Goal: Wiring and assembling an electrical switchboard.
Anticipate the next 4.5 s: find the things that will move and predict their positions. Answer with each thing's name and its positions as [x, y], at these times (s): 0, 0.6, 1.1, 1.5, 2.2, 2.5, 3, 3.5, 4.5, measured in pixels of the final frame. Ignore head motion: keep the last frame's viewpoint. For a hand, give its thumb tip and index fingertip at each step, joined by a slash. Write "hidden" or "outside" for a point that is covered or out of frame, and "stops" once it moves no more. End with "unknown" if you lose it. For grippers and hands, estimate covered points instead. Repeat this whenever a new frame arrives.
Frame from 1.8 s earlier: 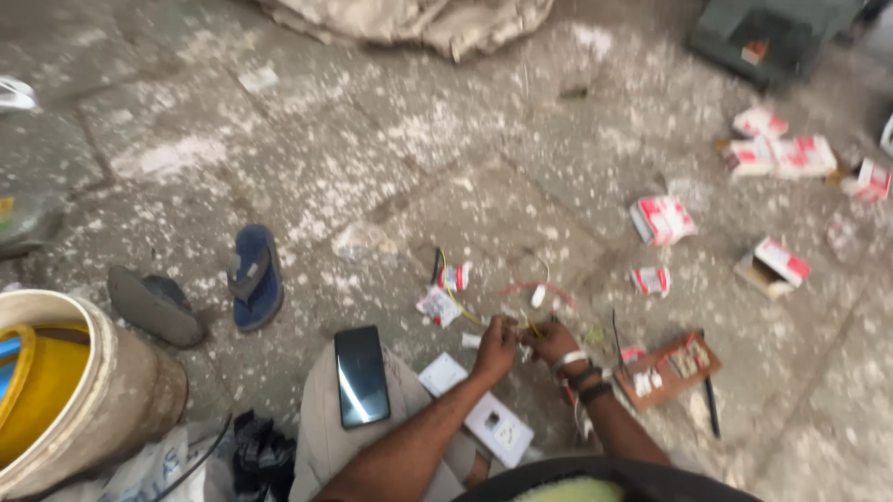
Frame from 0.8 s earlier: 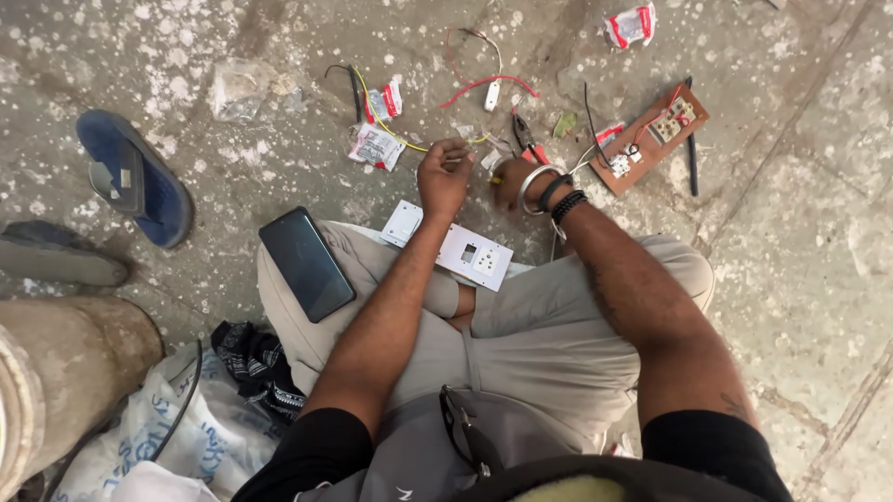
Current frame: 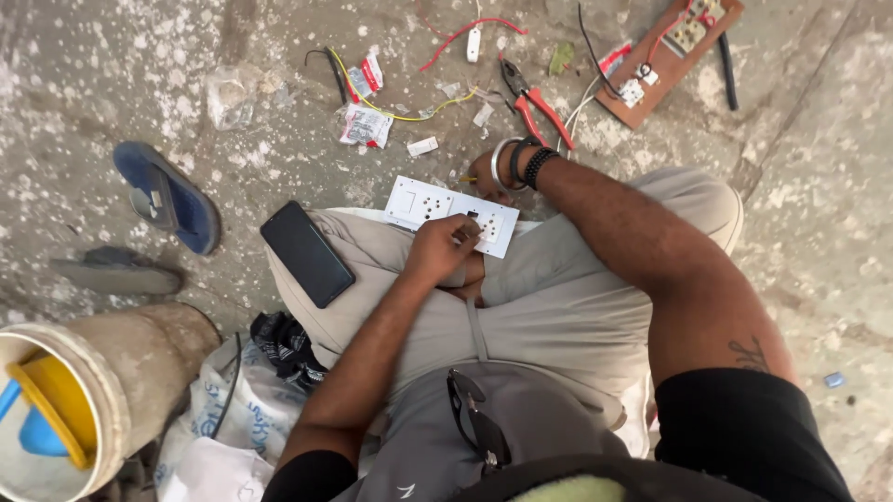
white switchboard panel: [451, 216] [451, 220] [449, 219] [451, 220] [453, 220] [452, 221] [454, 218] [457, 219] [450, 198]
small yellow screwdriver: [472, 180] [463, 181] [461, 179] [462, 181] [463, 182] [462, 183] [463, 182] [467, 184] [470, 155]
left hand: [478, 239]/[475, 232] [485, 243]/[483, 236] [485, 243]/[480, 237] [488, 242]/[484, 238] [492, 241]/[487, 237] [492, 242]/[488, 237] [493, 244]/[489, 241] [496, 250]/[488, 235] [480, 221]/[489, 196]
right hand: [487, 196]/[488, 199] [486, 197]/[487, 195] [483, 197]/[487, 195] [483, 198]/[486, 195] [487, 197]/[489, 193] [487, 196]/[489, 192] [488, 192]/[490, 188] [493, 198]/[494, 192] [479, 171]/[482, 168]

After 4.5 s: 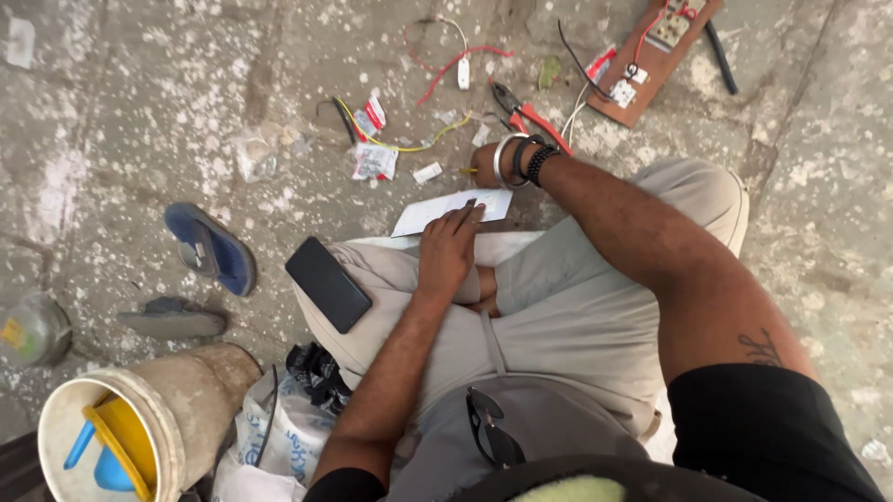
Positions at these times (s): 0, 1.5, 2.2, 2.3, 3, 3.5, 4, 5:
white switchboard panel: [451, 212] [464, 218] [464, 237] [466, 234] [466, 236] [461, 235] [461, 235] [461, 204]
small yellow screwdriver: [470, 170] [454, 142] [457, 181] [458, 176] [456, 173] [445, 164] [440, 162] [433, 163]
left hand: [476, 229]/[480, 204] [462, 185]/[464, 171] [468, 193]/[464, 177] [468, 190]/[464, 175] [465, 191]/[462, 175] [455, 183]/[448, 168] [452, 180]/[450, 168] [449, 177]/[442, 163]
right hand: [481, 184]/[484, 181] [449, 159]/[449, 148] [462, 186]/[463, 180] [463, 182]/[465, 177] [463, 176]/[464, 172] [453, 176]/[458, 163] [446, 179]/[450, 162] [439, 179]/[433, 161]

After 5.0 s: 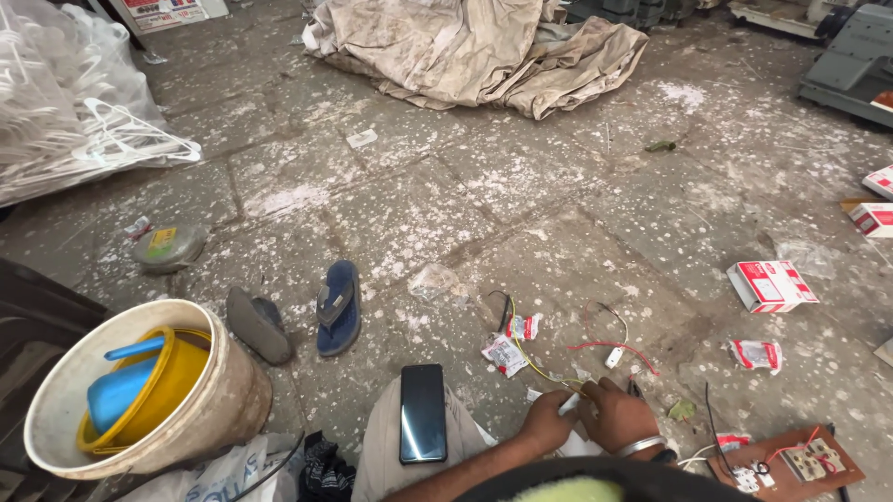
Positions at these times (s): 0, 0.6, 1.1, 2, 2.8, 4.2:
white switchboard panel: [572, 439] [573, 439] [559, 469] [565, 454] [565, 457] [554, 484]
small yellow screwdriver: [583, 392] [586, 399] [590, 414] [604, 411] [597, 408] hidden
left hand: [579, 411]/[577, 397] [578, 412]/[582, 410] [562, 426]/[566, 417] [584, 419]/[589, 419] [581, 416]/[586, 420] [571, 432]/[562, 418]
right hand: [582, 406]/[582, 390] [580, 412]/[587, 401] [591, 421]/[594, 410] [591, 414]/[601, 413] [587, 413]/[595, 409] [581, 410]/[584, 416]

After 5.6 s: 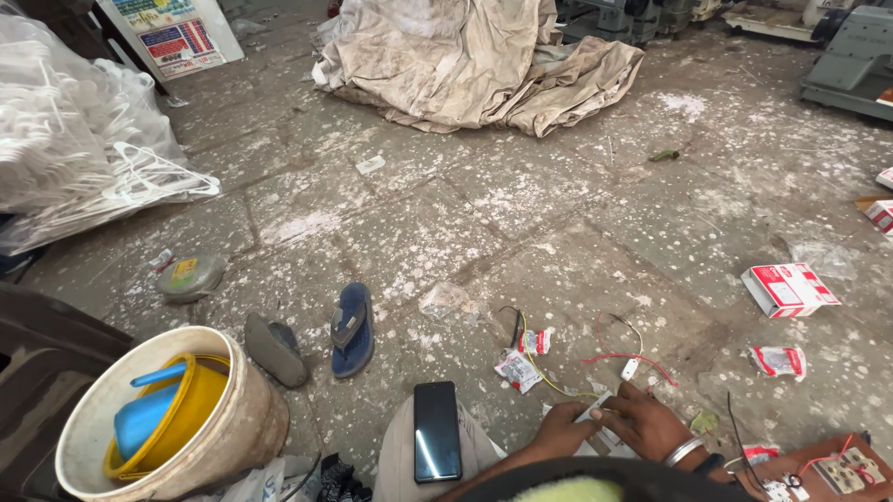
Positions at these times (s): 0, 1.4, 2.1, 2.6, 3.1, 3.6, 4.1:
white switchboard panel: [597, 435] [602, 431] [600, 423] [609, 418] [608, 416] [576, 419] [577, 442]
small yellow screwdriver: hidden hidden hidden [643, 409] [641, 396] [703, 417] [660, 406]
left hand: [596, 424]/[598, 423] [600, 421]/[603, 421] [602, 428]/[612, 424] [609, 421]/[606, 407] [614, 430]/[593, 388] [572, 399]/[586, 393] [557, 390]/[600, 389]
right hand: [601, 417]/[602, 408] [603, 417]/[609, 410] [606, 417]/[609, 402] [626, 409]/[635, 416] [619, 394]/[630, 411] [694, 376]/[679, 361] [649, 410]/[646, 391]

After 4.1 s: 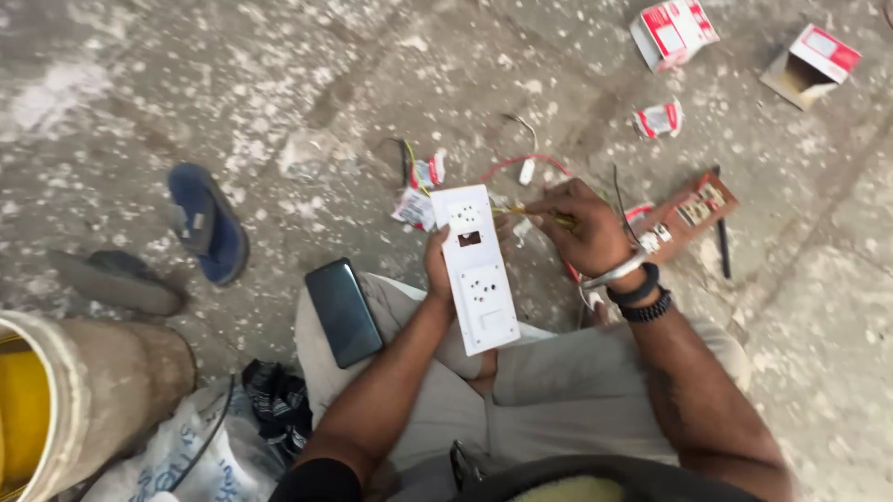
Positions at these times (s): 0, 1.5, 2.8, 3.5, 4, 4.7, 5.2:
white switchboard panel: [474, 268] [471, 257] [473, 244] [474, 248] [473, 248] [474, 240] [475, 249]
small yellow screwdriver: [547, 215] [512, 218] [515, 208] [512, 210] stops
right hand: [537, 221]/[532, 204] [513, 227]/[513, 196] [515, 217]/[512, 199] [513, 220]/[512, 201] [512, 221]/[512, 200] [514, 219]/[512, 198] [513, 226]/[504, 205]

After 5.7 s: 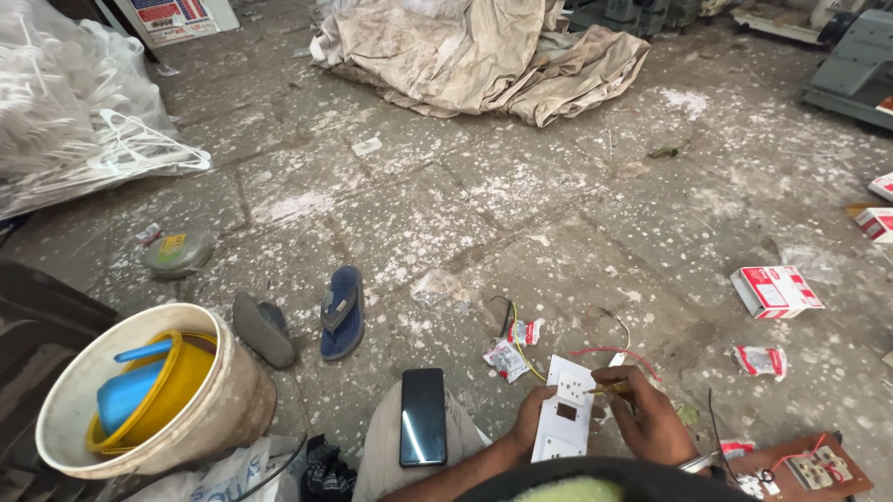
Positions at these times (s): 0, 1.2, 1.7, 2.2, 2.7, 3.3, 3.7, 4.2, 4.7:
white switchboard panel: [562, 420] [555, 435] [547, 437] [548, 440] [550, 441] [555, 435] stops
left hand: [552, 386]/[594, 394] [549, 389]/[585, 396] [537, 387]/[576, 394] [540, 385]/[580, 393] [538, 393]/[576, 403] [546, 387]/[584, 395] [546, 384]/[583, 391] [531, 370]/[578, 385] [530, 369]/[577, 382]
right hand: [614, 402]/[603, 378] [599, 391]/[607, 374] [587, 392]/[599, 372] [595, 397]/[597, 374] [594, 394]/[605, 374] [596, 389]/[600, 355] [592, 383]/[607, 362] [598, 390]/[606, 371] [592, 389]/[607, 373]

